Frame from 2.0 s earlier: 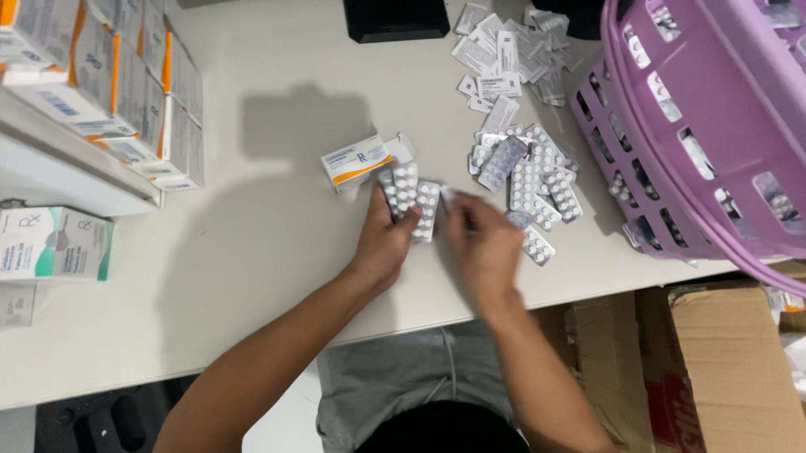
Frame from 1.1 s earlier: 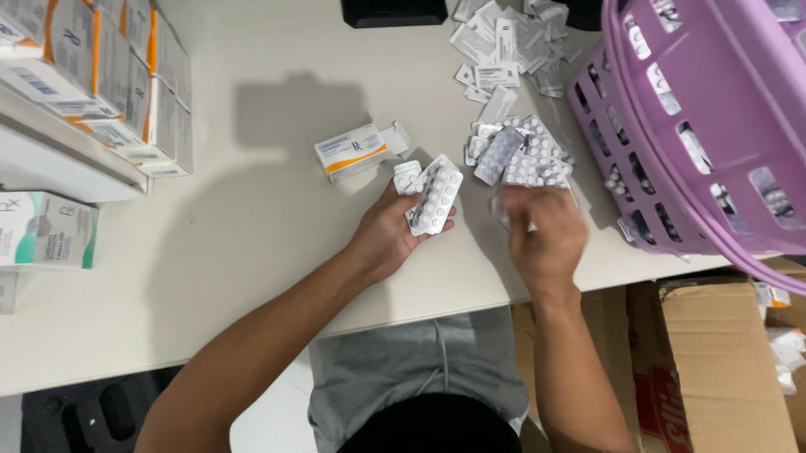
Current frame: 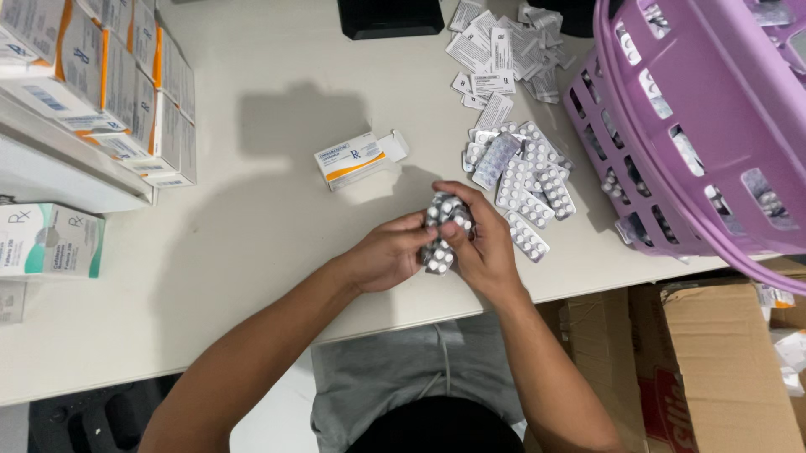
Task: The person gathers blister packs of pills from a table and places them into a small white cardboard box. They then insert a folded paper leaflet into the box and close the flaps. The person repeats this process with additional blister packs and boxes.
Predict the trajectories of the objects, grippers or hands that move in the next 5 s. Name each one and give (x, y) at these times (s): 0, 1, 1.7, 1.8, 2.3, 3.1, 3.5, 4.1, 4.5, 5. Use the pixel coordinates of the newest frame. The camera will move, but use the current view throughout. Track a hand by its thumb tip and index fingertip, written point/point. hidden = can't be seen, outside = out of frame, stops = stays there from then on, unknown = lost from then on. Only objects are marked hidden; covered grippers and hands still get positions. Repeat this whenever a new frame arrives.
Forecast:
stack of pill blister packs: (445, 230) (462, 250) (456, 247) (447, 235) (427, 211) (426, 208) (447, 217) (429, 223) (415, 214) (412, 220)
blister pack of white pills: (528, 239) (528, 239) (528, 239) (522, 234) (529, 223) (472, 211) hidden hidden hidden hidden
left hand: (433, 226)/(456, 218) (451, 278)/(462, 213) (443, 262)/(465, 219) (445, 256)/(457, 214) (423, 217)/(436, 188) (438, 225)/(434, 180) (445, 230)/(450, 191) (461, 249)/(432, 181) (434, 219)/(411, 168) (431, 213)/(420, 188)
right hand: (438, 225)/(442, 187) (456, 271)/(464, 225) (469, 260)/(496, 205) (506, 244)/(517, 219) (518, 235)/(544, 217) (461, 230)/(479, 198) (444, 233)/(453, 186) (429, 259)/(439, 204) (421, 252)/(437, 209) (413, 251)/(436, 208)

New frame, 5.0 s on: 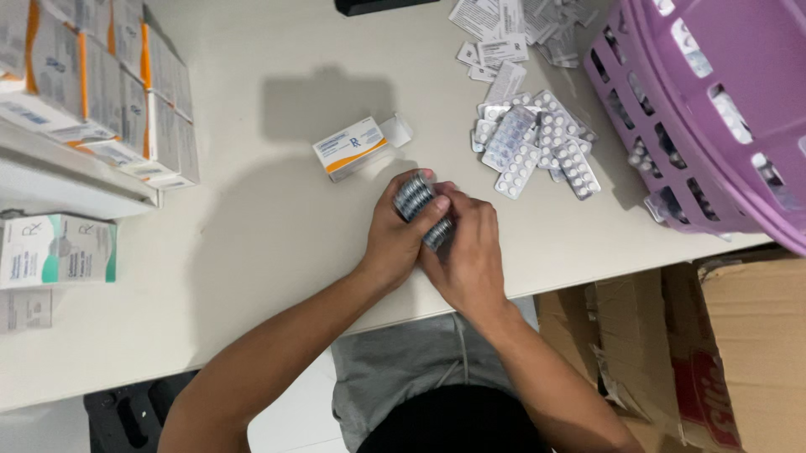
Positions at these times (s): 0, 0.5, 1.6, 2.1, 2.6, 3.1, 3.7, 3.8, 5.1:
stack of pill blister packs: (423, 210) (435, 238) (440, 209) (437, 208) (444, 206) (449, 205) (454, 201) (455, 201) (419, 193)
left hand: (442, 202)/(430, 176) (457, 247)/(467, 230) (447, 218)/(450, 199) (448, 217)/(448, 204) (451, 210)/(437, 196) (446, 205)/(439, 198) (438, 199)/(449, 192) (440, 197)/(452, 188) (432, 195)/(436, 185)
right hand: (425, 243)/(447, 197) (412, 275)/(449, 192) (483, 207)/(485, 197) (471, 218)/(467, 196) (476, 213)/(475, 196) (482, 210)/(484, 195) (487, 206)/(490, 189) (481, 210)/(483, 193) (507, 205)/(520, 181)

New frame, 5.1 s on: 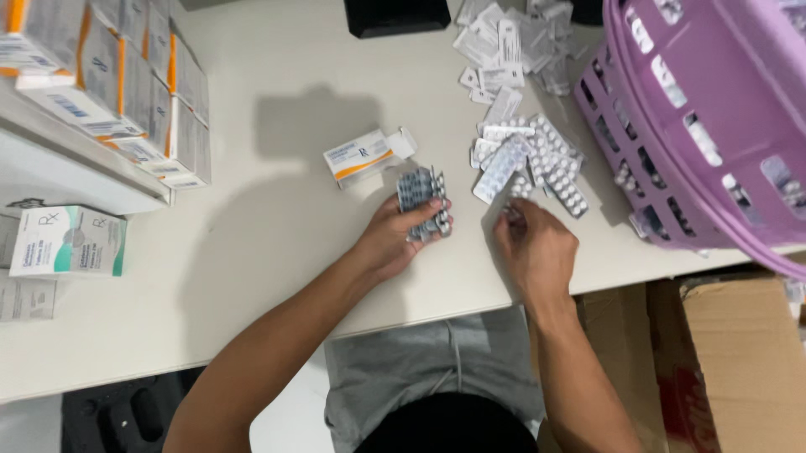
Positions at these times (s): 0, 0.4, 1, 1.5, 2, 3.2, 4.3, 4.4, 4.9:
stack of pill blister packs: (423, 203) (428, 205) (429, 206) (438, 200) (414, 188) (437, 204) (447, 208) (445, 207) (458, 203)
blister pack of white pills: (520, 193) (475, 205) hidden hidden hidden hidden hidden hidden hidden
left hand: (435, 205)/(439, 196) (442, 209)/(447, 196) (451, 220)/(449, 200) (444, 205)/(444, 198) (432, 198)/(430, 187) (443, 213)/(437, 209) (446, 214)/(439, 201) (446, 213)/(438, 204) (422, 188)/(451, 189)
right hand: (506, 216)/(519, 195) (501, 229)/(502, 207) (452, 222)/(458, 200) (463, 212)/(467, 201) (487, 210)/(486, 195) (465, 229)/(460, 205) (475, 226)/(465, 208) (473, 229)/(464, 213) (486, 217)/(480, 200)

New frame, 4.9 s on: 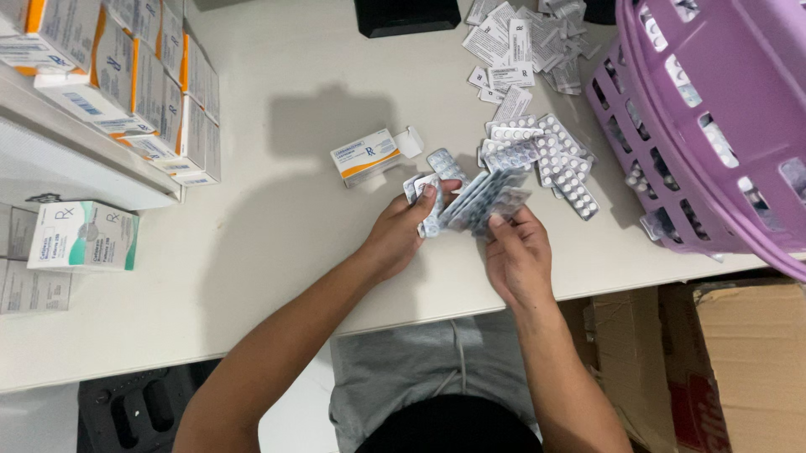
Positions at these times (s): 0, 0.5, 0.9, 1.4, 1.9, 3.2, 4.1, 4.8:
stack of pill blister packs: (466, 204) (436, 209) (440, 227) (449, 227) (453, 227) (451, 230) (444, 212) (446, 170)
left hand: (430, 189)/(458, 189) (464, 236)/(457, 185) (462, 232)/(466, 220) (469, 243)/(478, 216) (470, 256)/(461, 193) (459, 261)/(445, 185) (455, 241)/(432, 158) (433, 190)/(414, 133)
right hand: (493, 218)/(488, 202) (444, 242)/(460, 191) (428, 260)/(452, 209) (430, 265)/(457, 193) (436, 251)/(457, 190) (432, 279)/(448, 197) (439, 246)/(443, 192) (429, 202)/(432, 137)

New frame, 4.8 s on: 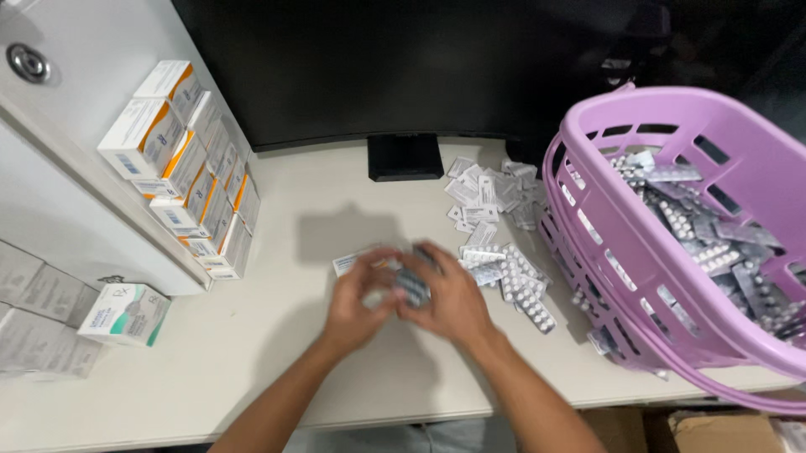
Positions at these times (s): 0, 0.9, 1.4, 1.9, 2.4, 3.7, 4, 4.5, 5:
stack of pill blister packs: (414, 279) (414, 254) (414, 253) (428, 236) (436, 238) (416, 251) (409, 261) (430, 247) (429, 242)
small white and orange medicine box: (356, 266) (375, 253) (377, 245) (375, 244) (370, 244) (378, 253) (378, 264) (378, 253) (384, 261)
left hand: (403, 294)/(391, 251) (381, 263)/(372, 233) (388, 256)/(360, 216) (378, 255)/(361, 221) (373, 259)/(361, 226) (394, 265)/(380, 229) (378, 239)/(390, 239) (400, 272)/(376, 221) (404, 274)/(392, 233)
right hand: (401, 305)/(403, 254) (397, 273)/(405, 228) (396, 273)/(404, 225) (403, 260)/(433, 199) (418, 255)/(438, 204) (410, 269)/(404, 224) (400, 289)/(395, 234) (446, 247)/(415, 222) (445, 238)/(419, 217)

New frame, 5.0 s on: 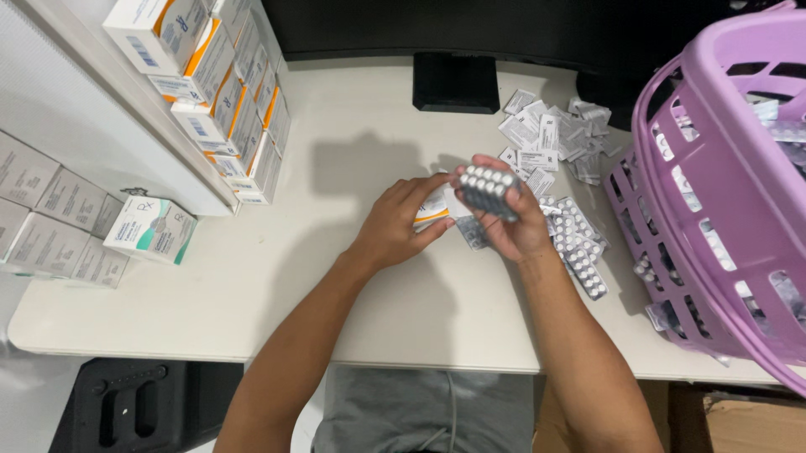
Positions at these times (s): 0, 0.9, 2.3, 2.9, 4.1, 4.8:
stack of pill blister packs: (487, 191) (476, 194) (429, 210) (438, 192) (458, 181) (438, 204)
small white and orange medicine box: (432, 206) (433, 219) (397, 212) (377, 182) (379, 183) (396, 217)
left hand: (452, 224)/(445, 175) (450, 236)/(449, 186) (412, 232)/(414, 198) (388, 192)/(384, 163) (381, 194)/(380, 159) (412, 247)/(408, 196)
right hand: (510, 190)/(477, 160) (446, 208)/(475, 178) (430, 231)/(429, 187) (432, 210)/(449, 176) (449, 205)/(463, 163) (447, 222)/(432, 185)

